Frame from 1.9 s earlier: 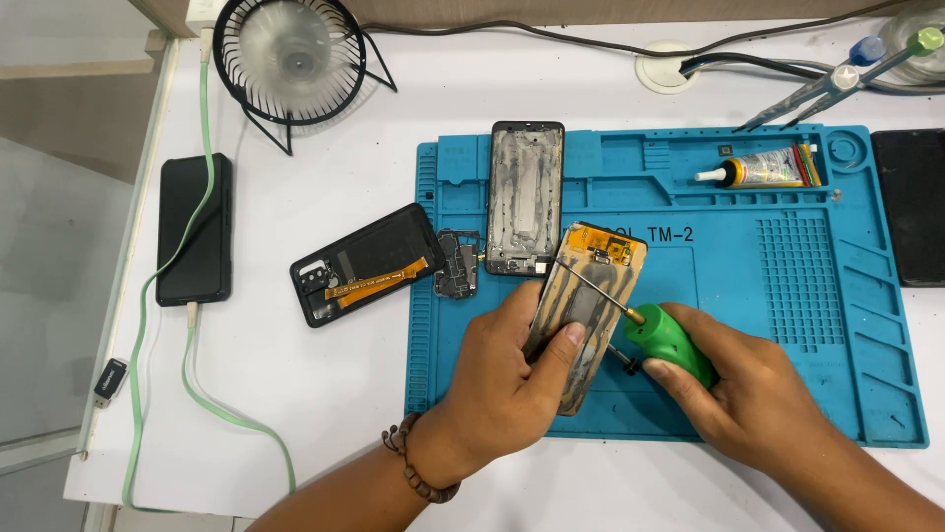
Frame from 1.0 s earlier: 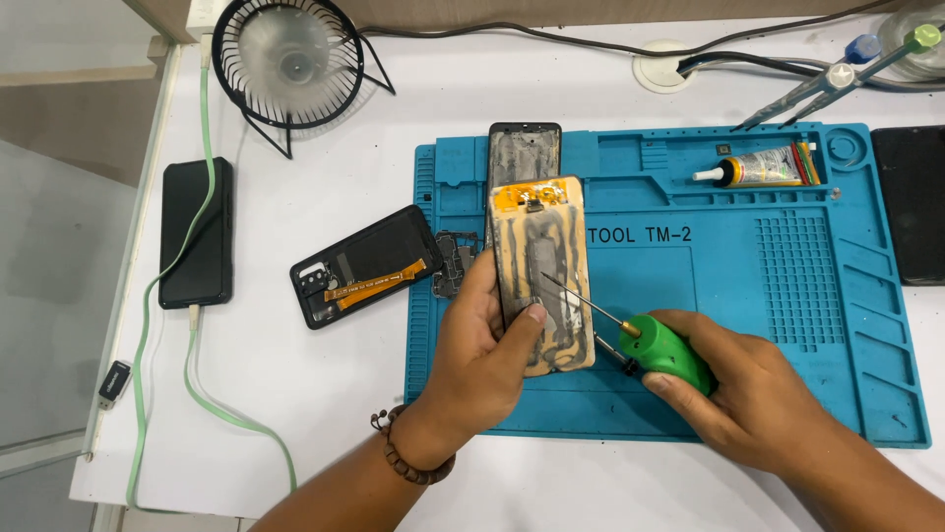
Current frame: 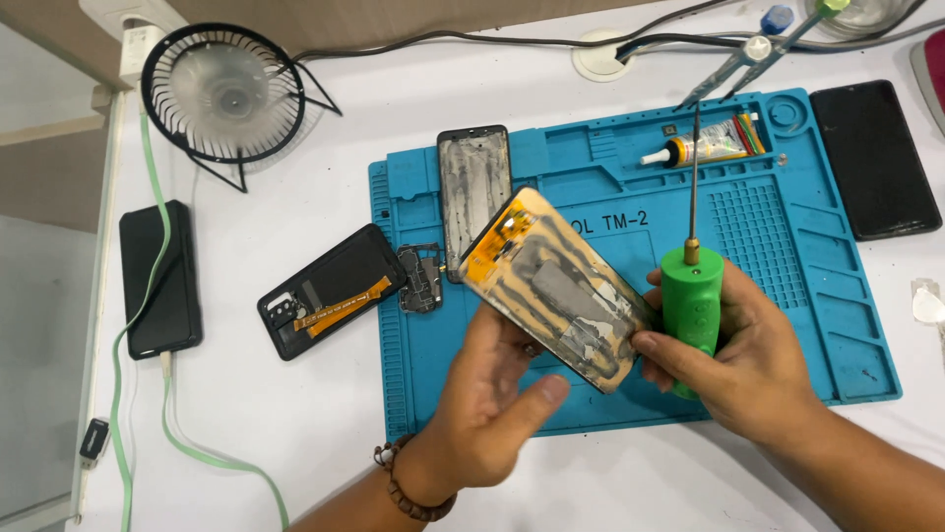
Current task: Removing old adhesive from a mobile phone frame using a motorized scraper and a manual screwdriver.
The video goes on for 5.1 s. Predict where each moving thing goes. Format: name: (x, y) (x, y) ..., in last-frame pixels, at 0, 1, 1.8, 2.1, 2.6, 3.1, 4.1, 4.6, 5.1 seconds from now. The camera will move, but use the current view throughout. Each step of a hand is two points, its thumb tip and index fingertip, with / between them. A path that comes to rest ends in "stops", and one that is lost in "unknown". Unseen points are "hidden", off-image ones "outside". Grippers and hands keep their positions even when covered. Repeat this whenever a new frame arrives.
phone display panel with orange flex circuit: (558, 288) (538, 328) (468, 301) (476, 310) (485, 317) (487, 317) (495, 321) (494, 320) (501, 322)
green motorized scraper: (691, 310) (690, 312) (620, 346) (621, 342) (626, 334) (627, 333) (641, 319) (641, 318) (650, 320)
left hand: (560, 377)/(544, 283) (514, 314)/(524, 295) (447, 290)/(456, 259) (455, 298)/(465, 261) (466, 304)/(477, 266) (468, 307)/(481, 270) (478, 310)/(488, 276) (474, 307)/(487, 274) (485, 312)/(499, 279)
right hand: (637, 341)/(653, 284) (660, 344)/(670, 286) (612, 379)/(603, 322) (610, 374)/(603, 321) (615, 367)/(607, 311) (615, 363)/(609, 311) (623, 343)/(617, 302) (625, 340)/(620, 301) (639, 350)/(632, 300)

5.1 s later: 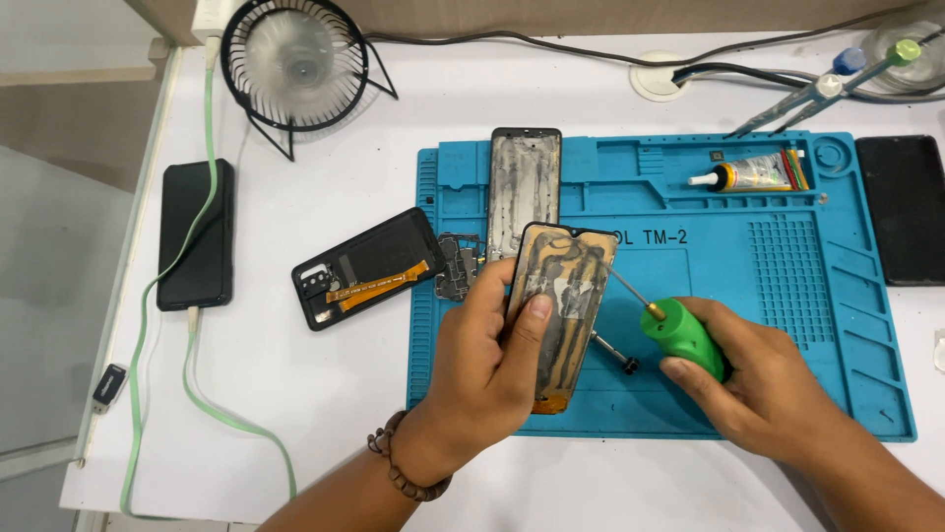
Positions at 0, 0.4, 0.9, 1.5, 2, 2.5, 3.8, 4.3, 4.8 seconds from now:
phone display panel with orange flex circuit: (554, 316) (558, 319) (559, 321) (561, 322) (566, 326) stops
left hand: (543, 304)/(552, 276) (550, 305)/(556, 282) (551, 308)/(558, 282) (551, 310)/(559, 287) (557, 311)/(568, 294) (560, 311)/(566, 301) stops
right hand: (669, 365)/(665, 316) (658, 367)/(658, 313) (657, 364)/(657, 313) (657, 367)/(656, 315) (649, 375)/(651, 321) (651, 373)/(651, 320) (654, 361)/(654, 314) stops

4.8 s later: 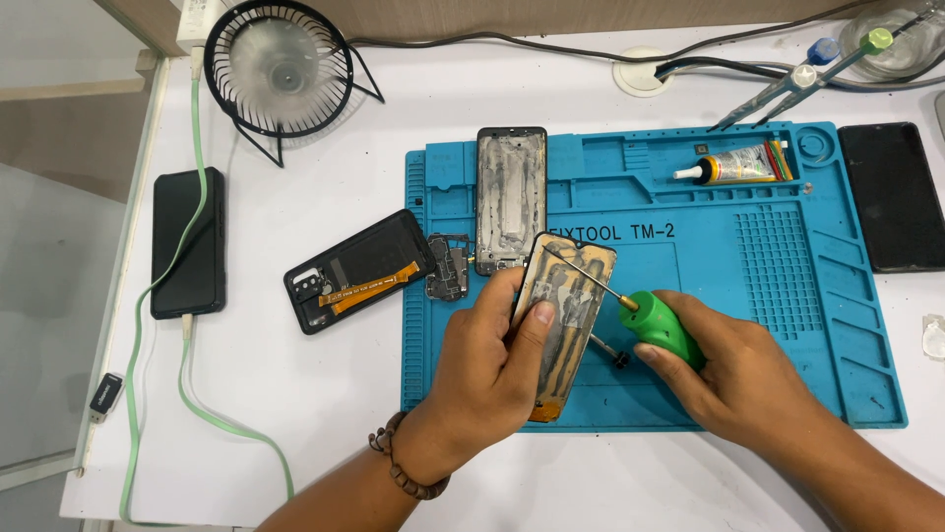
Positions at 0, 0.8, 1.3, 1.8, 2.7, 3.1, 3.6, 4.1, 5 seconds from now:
phone display panel with orange flex circuit: (557, 325) (556, 323) (553, 321) (552, 323) (543, 312) (550, 304) stops
green motorized scraper: (661, 331) (662, 331) (655, 336) (663, 328) (671, 321) (649, 348) stops
left hand: (549, 311)/(555, 297) (547, 308)/(555, 291) (545, 307)/(553, 289) (542, 308)/(554, 291) (535, 305)/(537, 265) (538, 298)/(542, 253) (536, 302)/(549, 273) (537, 300)/(548, 291) (540, 303)/(550, 295)
right hand: (643, 354)/(642, 307) (643, 355)/(643, 308) (638, 365)/(641, 312) (645, 352)/(643, 307) (660, 343)/(649, 302) (634, 380)/(627, 322) stops

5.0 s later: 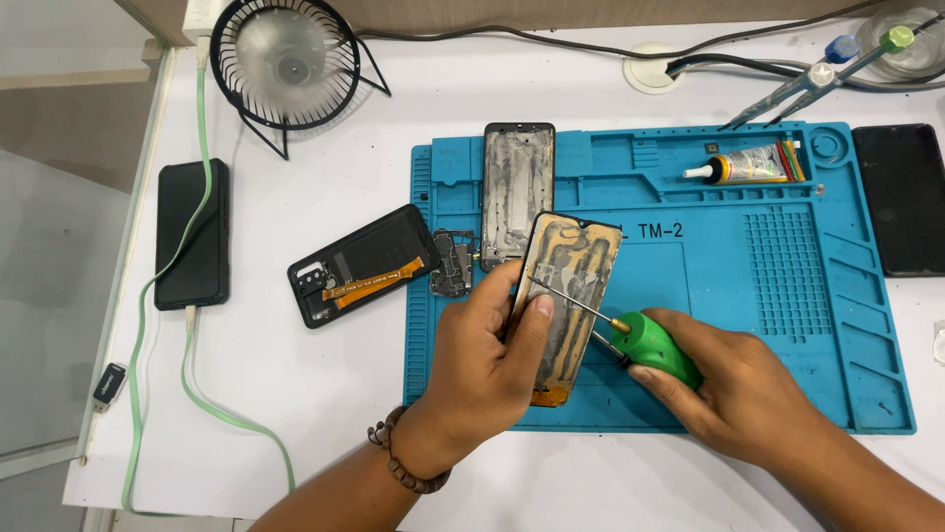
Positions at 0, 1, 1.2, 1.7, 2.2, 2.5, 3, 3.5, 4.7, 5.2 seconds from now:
phone display panel with orange flex circuit: (558, 307) (564, 312) (561, 310) (556, 307) (495, 254) (474, 245) (470, 244) (485, 253) (514, 271) (518, 273)
left hand: (547, 302)/(557, 293) (552, 305)/(561, 292) (547, 305)/(555, 305) (542, 303)/(553, 288) (504, 274)/(473, 215) (484, 268)/(444, 204) (478, 268)/(445, 212) (493, 276)/(460, 216) (521, 291)/(498, 228) (525, 291)/(503, 233)

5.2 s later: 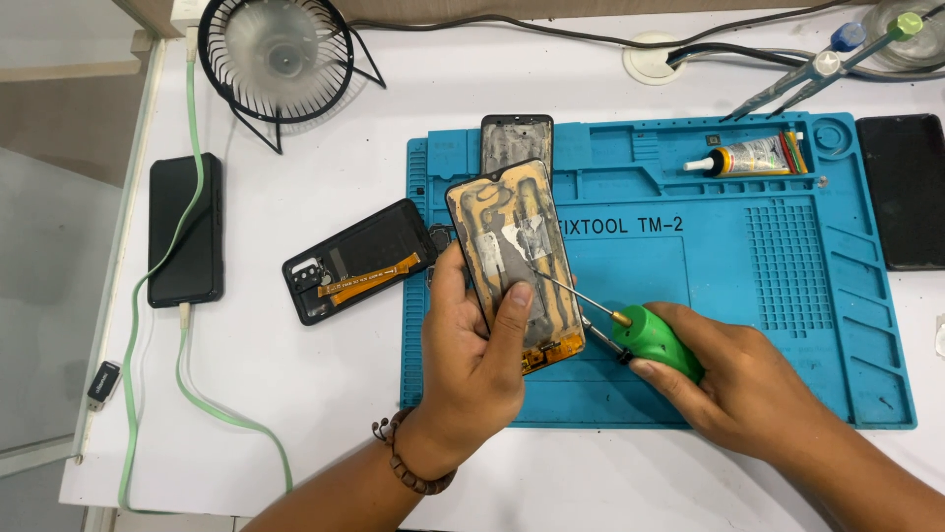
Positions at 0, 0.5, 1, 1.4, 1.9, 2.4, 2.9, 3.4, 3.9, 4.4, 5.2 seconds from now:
phone display panel with orange flex circuit: (515, 269) (510, 269) (517, 273) (521, 278) (529, 284) (533, 288) (592, 323) (597, 311) (523, 275) (502, 277) (534, 297)
green motorized scraper: (657, 343) (660, 335) (660, 336) (663, 333) (665, 331) (669, 326) (731, 311) (734, 313) (654, 348) stops
left hand: (522, 288)/(500, 229) (517, 288)/(495, 227) (523, 293)/(501, 231) (529, 296)/(510, 233) (536, 301)/(522, 238) (536, 304)/(522, 241) (580, 334)/(580, 264) (516, 281)/(550, 229) (522, 277)/(522, 235) (504, 276)/(505, 241) (533, 301)/(536, 278)
right hand: (641, 373)/(639, 315) (646, 365)/(642, 314) (644, 365)/(641, 312) (644, 359)/(643, 311) (647, 356)/(644, 311) (651, 347)/(650, 307) (734, 316)/(689, 274) (686, 326)/(692, 279) (630, 380)/(623, 328) (636, 375)/(625, 328) (637, 370)/(623, 325)

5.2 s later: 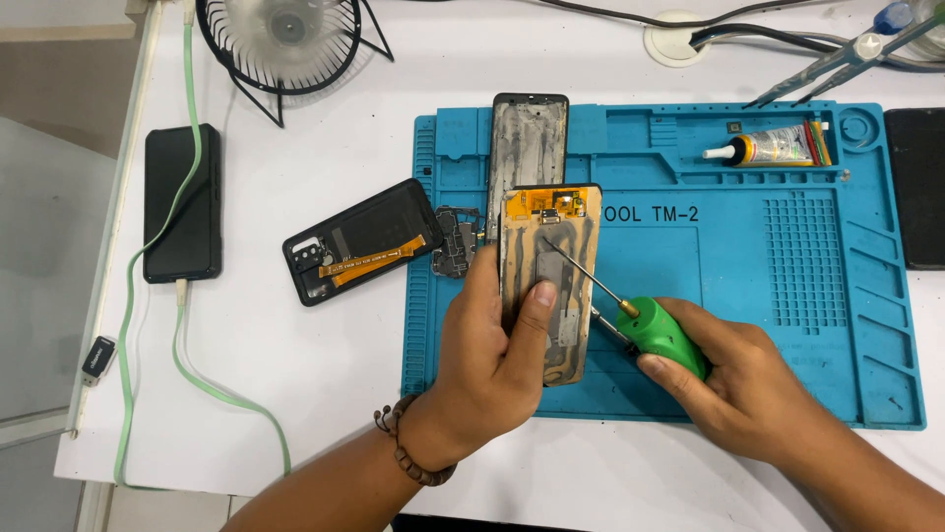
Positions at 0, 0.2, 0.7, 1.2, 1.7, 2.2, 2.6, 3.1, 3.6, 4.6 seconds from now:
phone display panel with orange flex circuit: (548, 285) (550, 286) (531, 276) (531, 276) (516, 265) (513, 265) (517, 265) (519, 268) (521, 269) (526, 272)
left hand: (548, 289)/(550, 265) (548, 288)/(548, 269) (533, 275)/(534, 261) (533, 277)/(538, 253) (515, 267)/(512, 225) (512, 269)/(515, 240) (516, 271)/(513, 227) (519, 273)/(518, 239) (520, 273)/(519, 250) (527, 271)/(527, 246)

